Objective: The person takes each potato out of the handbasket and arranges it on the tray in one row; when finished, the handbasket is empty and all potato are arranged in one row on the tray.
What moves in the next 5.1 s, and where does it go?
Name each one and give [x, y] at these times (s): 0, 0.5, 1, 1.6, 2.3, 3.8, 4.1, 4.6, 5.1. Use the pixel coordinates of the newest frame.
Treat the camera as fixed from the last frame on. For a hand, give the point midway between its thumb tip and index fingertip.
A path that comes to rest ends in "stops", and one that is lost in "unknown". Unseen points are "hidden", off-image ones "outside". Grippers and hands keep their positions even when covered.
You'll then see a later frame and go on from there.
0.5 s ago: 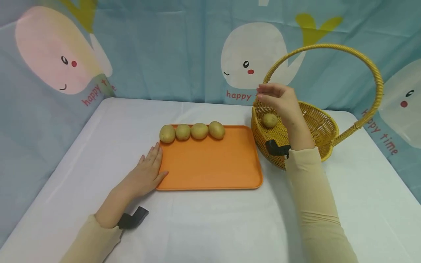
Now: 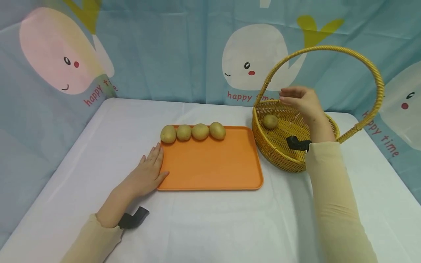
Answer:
small yellow-brown potato: [270, 121] [270, 121] [270, 121] [270, 121] [268, 116] [229, 131] [228, 131] [227, 133] hidden
right hand: [277, 94] [275, 107] [270, 117] [267, 120] [265, 115] [225, 131] stops

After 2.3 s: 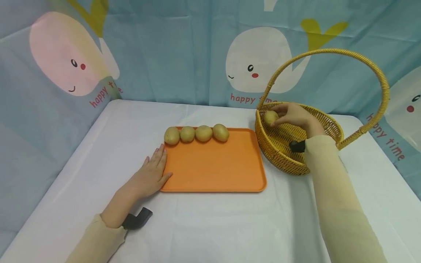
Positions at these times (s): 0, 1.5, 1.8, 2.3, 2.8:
small yellow-brown potato: [271, 118] [232, 133] [232, 133] [230, 135] hidden
right hand: [268, 117] [228, 132] stops

